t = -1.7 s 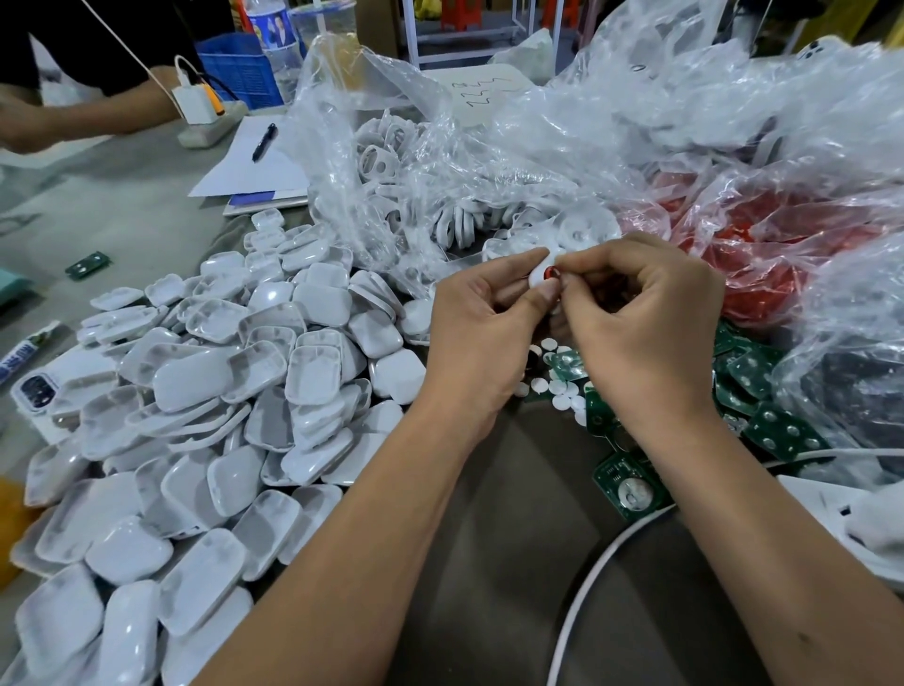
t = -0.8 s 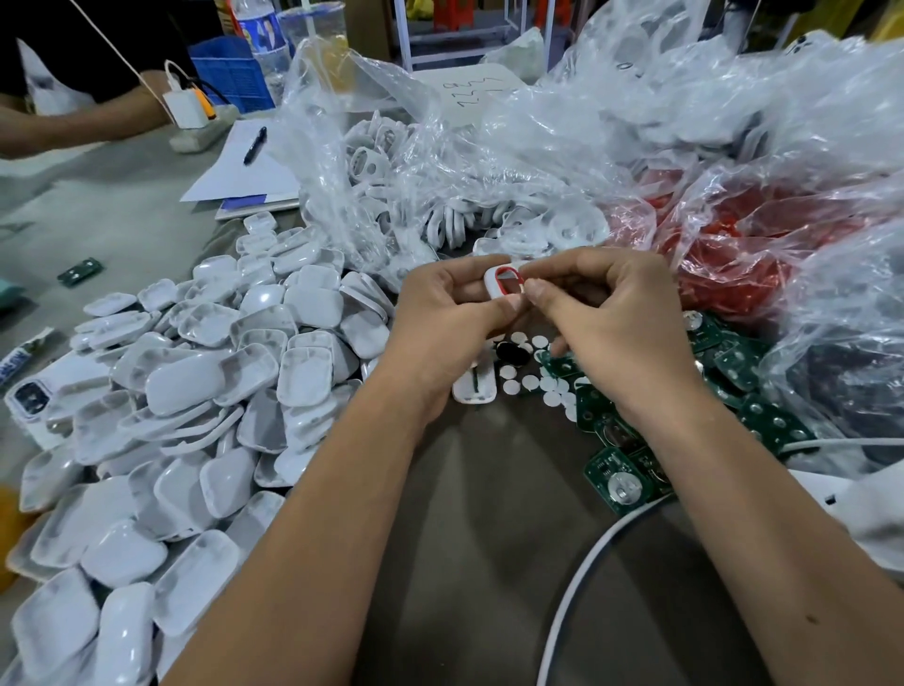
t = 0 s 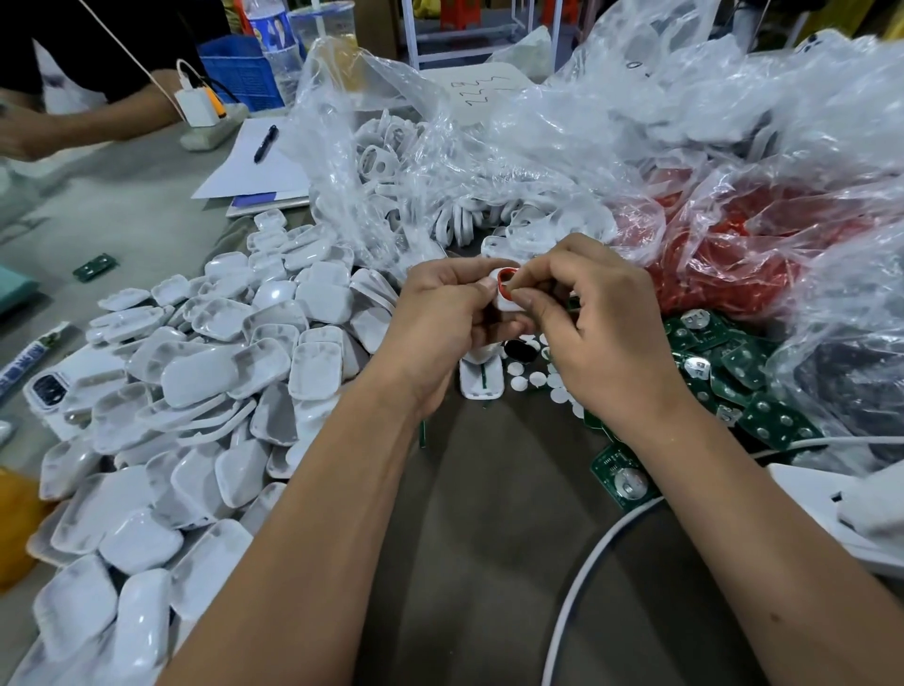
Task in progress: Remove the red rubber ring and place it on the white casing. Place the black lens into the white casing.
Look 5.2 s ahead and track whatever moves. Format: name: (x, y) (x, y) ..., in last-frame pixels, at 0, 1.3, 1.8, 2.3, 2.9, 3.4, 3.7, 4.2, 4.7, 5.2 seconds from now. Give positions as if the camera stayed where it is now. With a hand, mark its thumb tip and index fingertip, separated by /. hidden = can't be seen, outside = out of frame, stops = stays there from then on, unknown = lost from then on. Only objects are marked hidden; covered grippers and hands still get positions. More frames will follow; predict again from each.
white casing with two holes: (507, 289) (544, 292) (533, 291) (530, 302) (473, 248) (487, 268) (489, 278) (489, 279) (499, 255) (526, 275)
red rubber ring: (507, 281) (530, 284) (523, 285) (520, 308) (462, 264) (471, 283) (476, 294) (491, 275) (507, 255) (541, 275)
black oval lens: (520, 349) hidden hidden hidden hidden (545, 272) (543, 274) (540, 276) (549, 272) hidden
left hand: (491, 286)/(527, 281) (529, 305)/(549, 284) (532, 310)/(540, 285) (528, 282)/(526, 300) (456, 245)/(462, 257) (506, 293)/(489, 256) (476, 252)/(499, 255) (499, 275)/(485, 250) (475, 243)/(472, 248) (521, 283)/(507, 264)
right hand: (524, 294)/(522, 289) (534, 296)/(538, 267) (546, 282)/(539, 272) (544, 274)/(537, 270) (509, 348)/(517, 340) (546, 290)/(537, 257) (545, 281)/(549, 267) (525, 296)/(540, 261) (534, 290)/(540, 243) (560, 282)/(557, 261)

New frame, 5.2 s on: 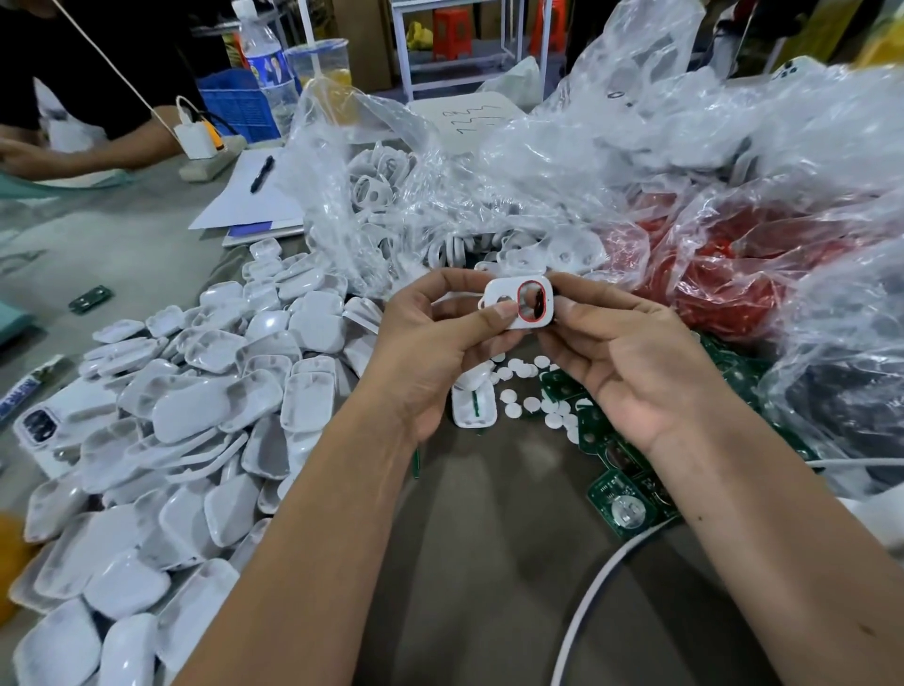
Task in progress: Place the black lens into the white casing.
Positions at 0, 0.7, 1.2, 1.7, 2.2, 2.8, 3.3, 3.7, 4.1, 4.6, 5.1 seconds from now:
white casing with two holes: (517, 301) (526, 310) (527, 311) (522, 305) (523, 298) (527, 294) (523, 296) (530, 281) (525, 283) (537, 280) (577, 267)
red rubber ring: (531, 301) (542, 309) (542, 314) (539, 307) (538, 295) (545, 291) (539, 295) (544, 277) hidden hidden hidden
black oval lens: hidden hidden (541, 325) (536, 312) (537, 301) (544, 294) (541, 301) (546, 287) (557, 285) (570, 282) (581, 280)
small green circuit board: hidden hidden hidden hidden hidden hidden hidden (565, 386) (565, 386) (565, 386) (516, 327)
left hand: (512, 310)/(498, 291) (520, 321)/(503, 310) (520, 321)/(502, 307) (520, 312)/(502, 305) (520, 309)/(507, 307) (544, 314)/(508, 308) (533, 316)/(505, 296) (528, 294)/(521, 280) (526, 278)/(528, 250) (525, 285)/(525, 284) (554, 367)/(540, 366)
right hand: (550, 307)/(547, 287) (531, 316)/(547, 295) (537, 318)/(539, 302) (531, 312)/(548, 292) (533, 307)/(544, 289) (539, 301)/(557, 282) (538, 296)/(547, 277) (548, 282)/(563, 253) (528, 304)/(532, 265) (542, 294)/(546, 252) (582, 274)/(603, 243)

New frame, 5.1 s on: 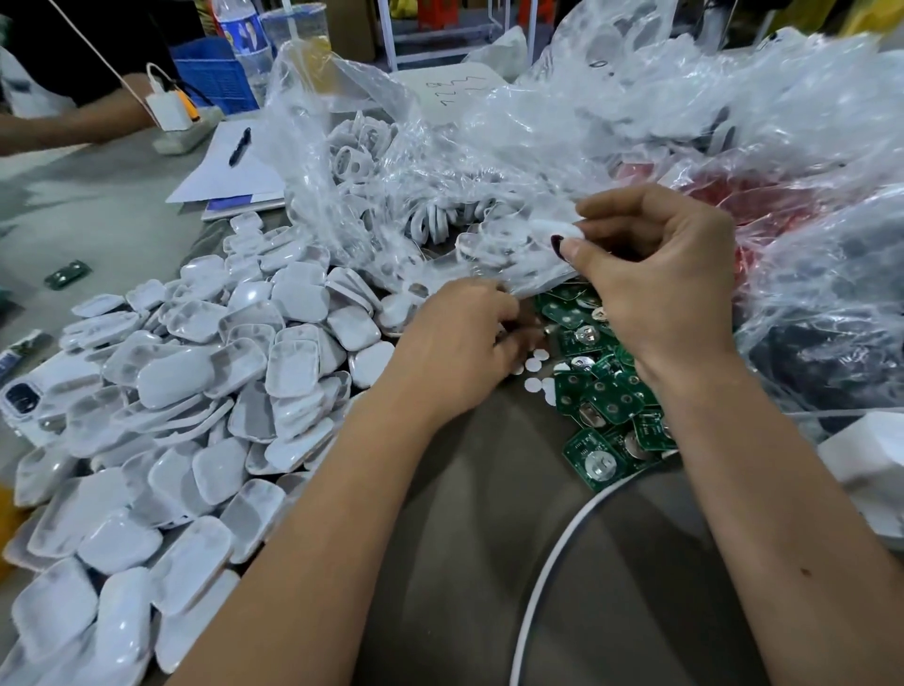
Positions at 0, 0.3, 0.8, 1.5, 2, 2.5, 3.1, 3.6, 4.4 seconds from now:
white casing with two holes: (555, 235) (510, 287) (492, 353) (504, 348) (504, 348) (504, 348) (507, 341) (505, 318) (516, 311)
black oval lens: (558, 246) (547, 269) (530, 306) (506, 356) (506, 356) (506, 356) (510, 351) (504, 329) (516, 320)
small green circuit board: (494, 293) (468, 262) (476, 289) (466, 297) hidden hidden hidden hidden hidden
left hand: (533, 334)/(520, 333) (447, 260)/(459, 274) (461, 279)/(468, 278) (452, 259)/(461, 268) (465, 262)/(471, 270) (459, 313)/(503, 296) (553, 368)/(503, 318) (538, 351)/(504, 291) (554, 334)/(516, 257)
right hand: (559, 241)/(579, 210) (518, 297)/(521, 264) (500, 364)/(485, 345) (570, 478)/(562, 430) (550, 294)/(561, 294) (527, 312)/(535, 318) (543, 310)/(550, 309) (525, 283)/(529, 270) (517, 283)/(513, 279)

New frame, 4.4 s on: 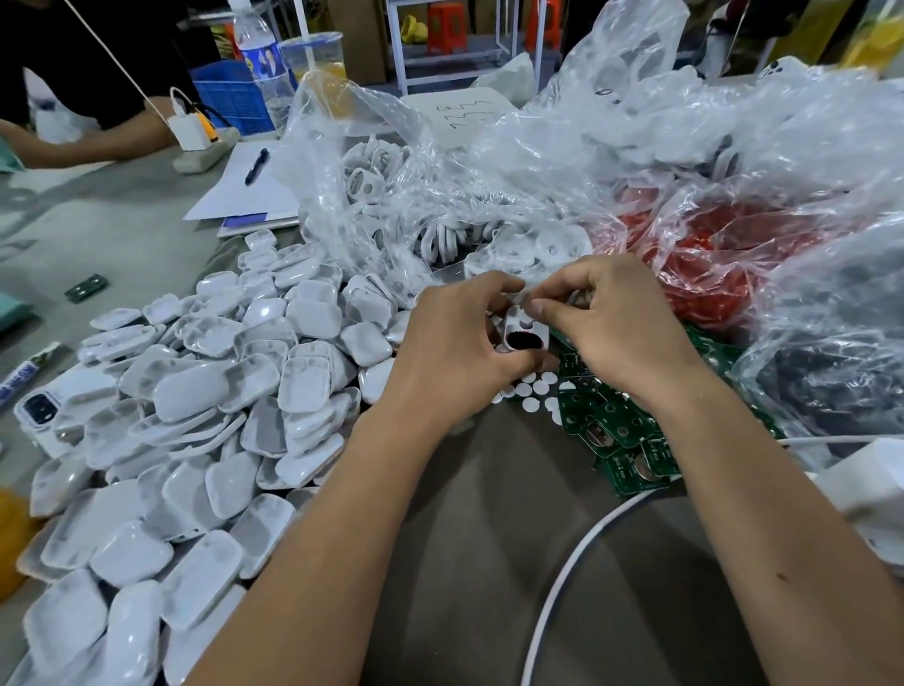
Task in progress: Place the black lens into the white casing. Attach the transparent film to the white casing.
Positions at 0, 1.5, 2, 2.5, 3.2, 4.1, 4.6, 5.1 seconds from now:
white casing with two holes: (524, 331) (524, 310) (533, 310) (544, 348) (531, 373) stops
black oval lens: (524, 339) (526, 322) (534, 323) (543, 358) (521, 377) stops
left hand: (562, 354)/(524, 278) (553, 333)/(524, 275) (570, 338)/(534, 280) (575, 383)/(556, 301) (533, 402)/(522, 352) (540, 395)/(520, 349) (538, 321)/(510, 315) (507, 298)/(497, 303)
right hand: (526, 303)/(521, 299) (527, 292)/(525, 288) (528, 295)/(540, 295) (534, 330)/(547, 323) (528, 357)/(550, 359) (520, 306)/(551, 321) (530, 295)/(525, 266) (515, 312)/(517, 266)

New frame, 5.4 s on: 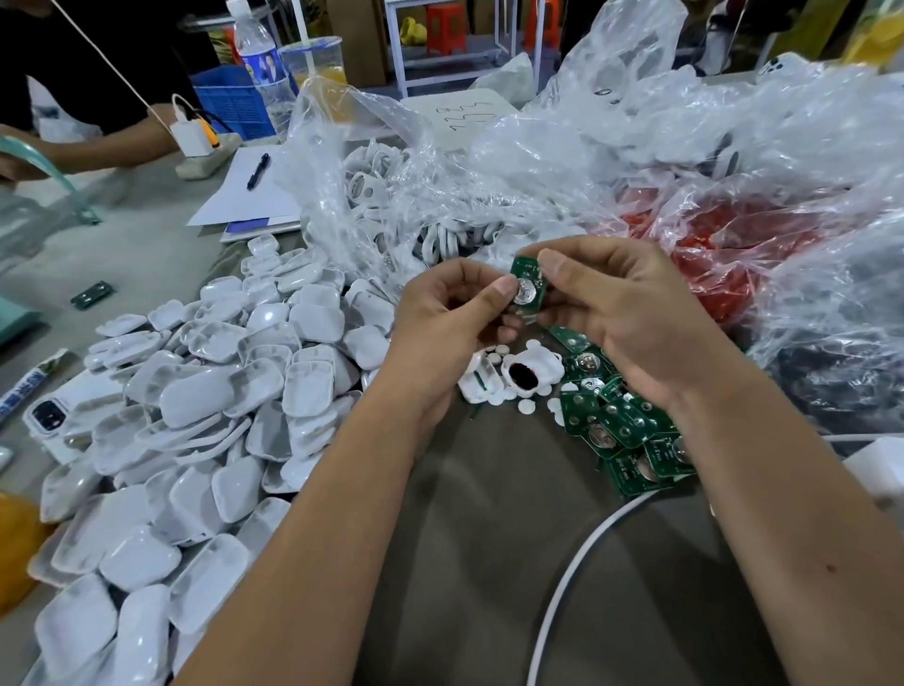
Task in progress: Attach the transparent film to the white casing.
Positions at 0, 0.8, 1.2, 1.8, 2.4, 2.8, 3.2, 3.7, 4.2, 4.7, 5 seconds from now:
white casing with two holes: (531, 372) (531, 372) (531, 372) (531, 372) (531, 372) (531, 372) (531, 372) (531, 372) (539, 357) (540, 348) (523, 316)
black oval lens: (523, 376) (523, 376) (523, 376) (523, 376) (523, 376) (523, 376) (523, 376) (523, 376) (518, 357) (514, 338) (511, 327)
small green circuit board: (527, 286) (599, 262) hidden hidden hidden hidden hidden hidden hidden hidden hidden
transparent film piece: hidden hidden hidden hidden hidden hidden (600, 158) (544, 269) (597, 286) (567, 272) (537, 299)
left hand: (504, 289)/(506, 298) (556, 334)/(528, 320) (518, 253)/(507, 263) (578, 187)/(579, 199) (590, 203)/(609, 206) (587, 201)/(593, 197) (572, 145)/(579, 150) (521, 290)/(520, 276) (589, 365)/(544, 329) (563, 355)/(536, 339) (548, 320)/(531, 299)
right hand: (542, 268)/(526, 258) (608, 242)/(606, 246) (623, 222)/(612, 254) (616, 243)/(605, 254) (594, 245)/(597, 251) (589, 230)/(598, 249) (622, 225)/(620, 242) (558, 265)/(568, 271) (587, 255)/(627, 270) (574, 259)/(579, 280) (540, 279)/(548, 319)

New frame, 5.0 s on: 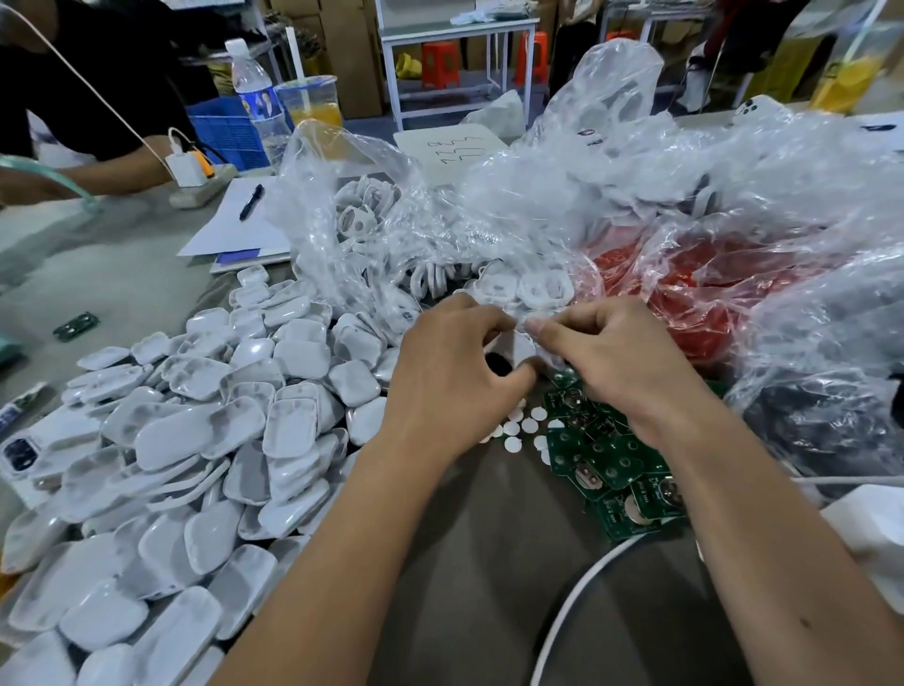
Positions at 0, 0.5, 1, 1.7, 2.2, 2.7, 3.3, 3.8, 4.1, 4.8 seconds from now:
white casing with two holes: (508, 354) (509, 346) (513, 341) (518, 334) (490, 302) (519, 308) (534, 317) (535, 317) (534, 316) (528, 322)
black oval lens: (497, 364) (500, 354) (503, 348) (514, 345) (492, 313) (522, 316) (545, 328) (549, 327) (545, 325) hidden
transparent film piece: (523, 337) (526, 336) (547, 356) (557, 330) (549, 288) (542, 289) (537, 317) (538, 319) (536, 318) (531, 325)
left hand: (533, 358)/(517, 336) (544, 344)/(509, 302) (550, 340)/(504, 302) (500, 320)/(543, 341) (476, 302)/(512, 301) (509, 311)/(538, 298) (526, 343)/(542, 300) (527, 344)/(545, 305) (524, 338)/(538, 299) (521, 344)/(531, 306)
right hand: (525, 317)/(534, 357) (532, 326)/(538, 354) (538, 328)/(541, 358) (545, 302)/(547, 336) (558, 293)/(576, 276) (562, 287)/(563, 280) (540, 288)/(542, 296) (530, 291)/(543, 295) (539, 286)/(560, 287) (530, 317)/(533, 316)

